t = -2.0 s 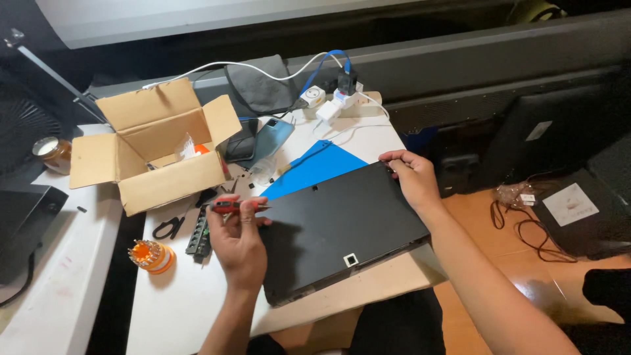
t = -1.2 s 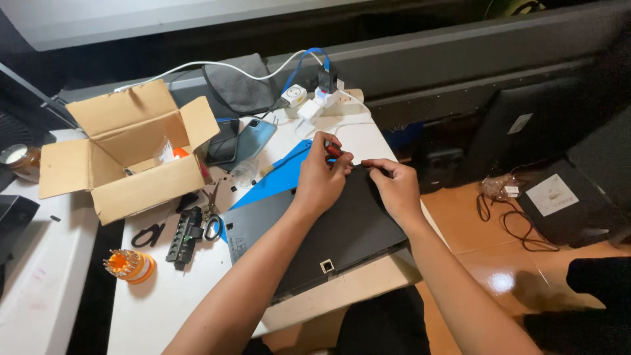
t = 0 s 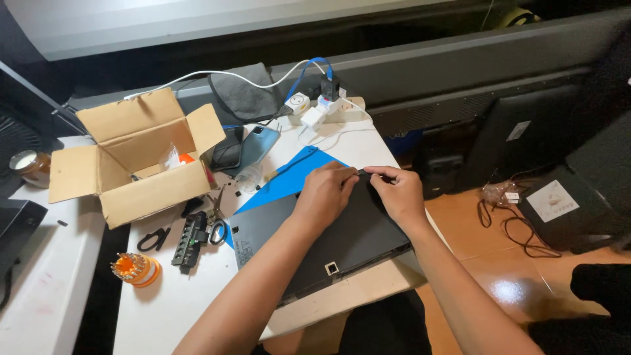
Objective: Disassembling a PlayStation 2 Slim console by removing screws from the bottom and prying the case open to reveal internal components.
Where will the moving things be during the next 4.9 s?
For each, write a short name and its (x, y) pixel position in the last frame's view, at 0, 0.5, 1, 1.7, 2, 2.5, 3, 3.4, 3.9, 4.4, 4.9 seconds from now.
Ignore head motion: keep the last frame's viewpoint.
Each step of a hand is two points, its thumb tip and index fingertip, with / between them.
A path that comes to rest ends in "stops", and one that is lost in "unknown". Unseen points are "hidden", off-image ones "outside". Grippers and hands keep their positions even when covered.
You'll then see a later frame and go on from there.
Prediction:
black PlayStation 2 console: (323, 234) (323, 234) (323, 234) (323, 234) (323, 234) (323, 234) (323, 234) (323, 234) (323, 234) (323, 234) (311, 239)
small red-handled screwdriver: (347, 177) (346, 177) (347, 175) (308, 164) (304, 174) (379, 239) (384, 241) (377, 241) (383, 242) (252, 246) (216, 263)
left hand: (357, 178)/(359, 172) (355, 175)/(358, 170) (353, 176)/(356, 170) (322, 161)/(324, 157) (315, 173)/(317, 168) (390, 241)/(394, 237) (391, 243)/(397, 238) (388, 245)/(392, 240) (394, 244)/(400, 237) (270, 245)/(270, 235) (223, 264)/(218, 252)
right hand: (375, 176)/(367, 166) (368, 175)/(365, 165) (368, 174)/(362, 165) (350, 162)/(350, 157) (320, 174)/(313, 171) (408, 237)/(402, 232) (408, 243)/(400, 236) (408, 245)/(405, 241) (410, 247)/(407, 240) (321, 199)/(323, 194) (303, 286)/(287, 235)

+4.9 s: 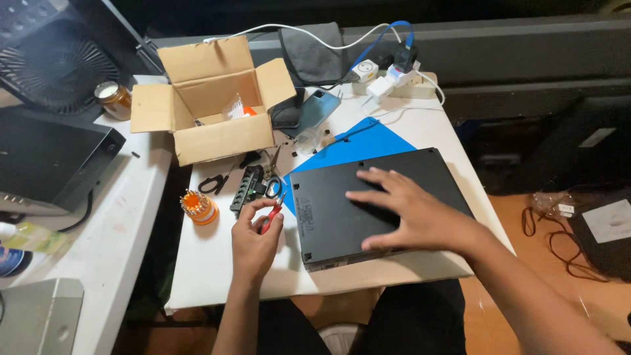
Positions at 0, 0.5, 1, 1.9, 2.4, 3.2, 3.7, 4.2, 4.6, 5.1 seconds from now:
black PlayStation 2 console: (377, 206) (376, 209) (376, 205) (381, 207) (390, 214) (378, 209) (379, 212) (379, 198) (377, 190) (377, 189)
small red-handled screwdriver: (272, 215) (269, 218) (268, 220) (285, 169) (288, 185) (399, 292) (283, 195) (277, 185) (281, 187) (274, 187)
left hand: (279, 218)/(275, 205) (278, 214)/(274, 204) (281, 217)/(272, 206) (300, 162)/(303, 164) (290, 182)/(294, 179) (400, 299)/(403, 284) (285, 197)/(290, 189) (278, 182)/(283, 180) (285, 185)/(288, 182) (278, 185)/(279, 182)
right hand: (364, 250)/(352, 198) (411, 249)/(394, 207) (429, 232)/(404, 206) (425, 243)/(425, 248) (437, 221)/(463, 208) (383, 148)/(383, 162) (377, 211)/(378, 174) (398, 244)/(388, 215) (402, 237)/(395, 192) (380, 226)/(374, 197)

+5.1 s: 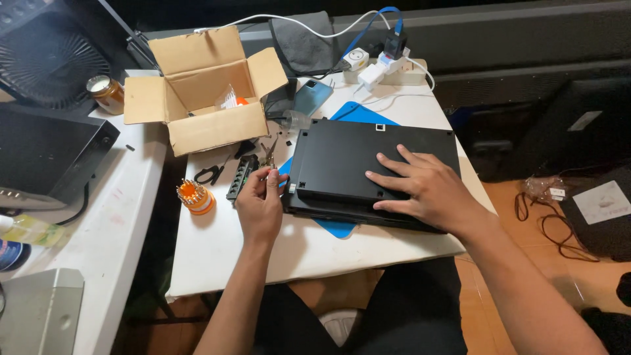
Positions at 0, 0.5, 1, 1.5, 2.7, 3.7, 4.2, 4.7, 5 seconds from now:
black PlayStation 2 console: (373, 172) (379, 162) (380, 154) (377, 170) stops
small red-handled screwdriver: (271, 175) (270, 172) (268, 174) (267, 179) (392, 165) (390, 170) (391, 168) (392, 169) (403, 173)
left hand: (275, 171)/(276, 170) (265, 171)/(272, 166) (258, 169)/(270, 164) (277, 172)/(271, 172) (402, 177)/(405, 154) (389, 179)/(408, 158) (398, 177)/(411, 150) (399, 178)/(410, 150) (403, 190)/(410, 173)
right hand: (377, 208)/(370, 180) (389, 185)/(381, 158) (391, 164)/(383, 138) (389, 202)/(385, 187) (424, 158)/(416, 153) (388, 169)/(393, 157) (414, 141)/(409, 145) (433, 134)/(423, 135) (400, 177)/(409, 154)

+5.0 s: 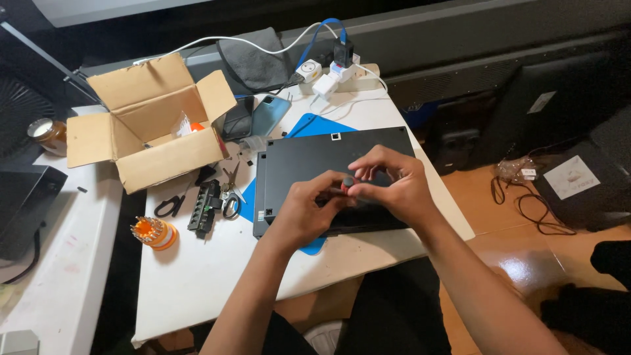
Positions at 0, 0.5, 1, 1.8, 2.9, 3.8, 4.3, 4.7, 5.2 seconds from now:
left hand: (352, 202)/(356, 184) (358, 201)/(349, 181) (354, 197)/(353, 191) (350, 203)/(345, 198) (353, 204)/(355, 173) (352, 199)/(349, 197) (355, 198)/(332, 190) (351, 196)/(340, 188) (353, 197)/(349, 189)
right hand: (345, 191)/(351, 166) (353, 180)/(348, 157) (353, 185)/(339, 173) (340, 197)/(341, 182) (335, 201)/(345, 182) (347, 188)/(340, 179) (339, 201)/(341, 169) (338, 196)/(340, 168) (338, 199)/(330, 178)

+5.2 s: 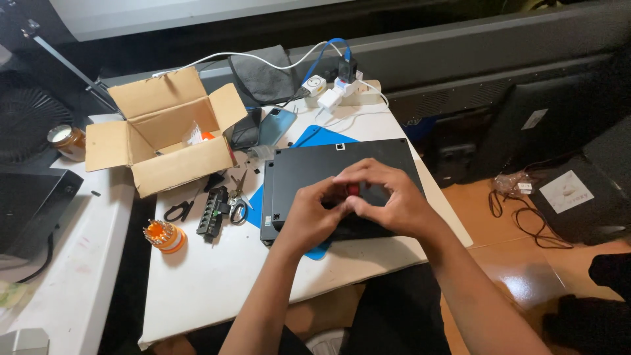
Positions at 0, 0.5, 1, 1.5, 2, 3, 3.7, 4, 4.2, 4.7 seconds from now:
small red-handled screwdriver: (351, 190) (346, 191) (323, 172) (323, 118) (329, 121) (333, 128) (332, 126) (334, 126) stops
left hand: (358, 202)/(354, 195) (354, 206)/(344, 193) (341, 182)/(325, 170) (334, 124)/(329, 104) (337, 129)/(336, 108) (340, 138)/(340, 118) (337, 134)/(338, 112) (338, 133)/(341, 110) (339, 135)/(344, 109) (331, 136)/(338, 121)
right hand: (344, 203)/(337, 183) (345, 194)/(341, 178) (351, 208)/(358, 204) (349, 199)/(347, 180) (351, 197)/(346, 179) (353, 143)/(352, 151) (351, 143)/(351, 146) (352, 143)/(350, 146) (352, 142)/(348, 143) (324, 125)/(329, 110)

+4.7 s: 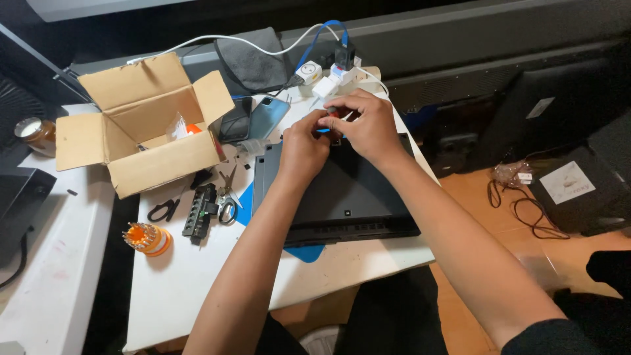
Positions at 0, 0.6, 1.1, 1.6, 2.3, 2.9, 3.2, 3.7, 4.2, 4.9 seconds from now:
left hand: (327, 132)/(336, 116) (334, 135)/(337, 129) (333, 138)/(340, 131) (336, 137)/(333, 129) (342, 135)/(343, 126) (340, 130)/(344, 122) stops
right hand: (321, 122)/(325, 106) (330, 119)/(334, 108) (331, 126)/(338, 110) (325, 120)/(328, 109) (321, 133)/(324, 110) (330, 126)/(329, 100) (328, 125)/(330, 97) (328, 125)/(333, 102) (330, 123)/(330, 102) (337, 120)/(331, 109)

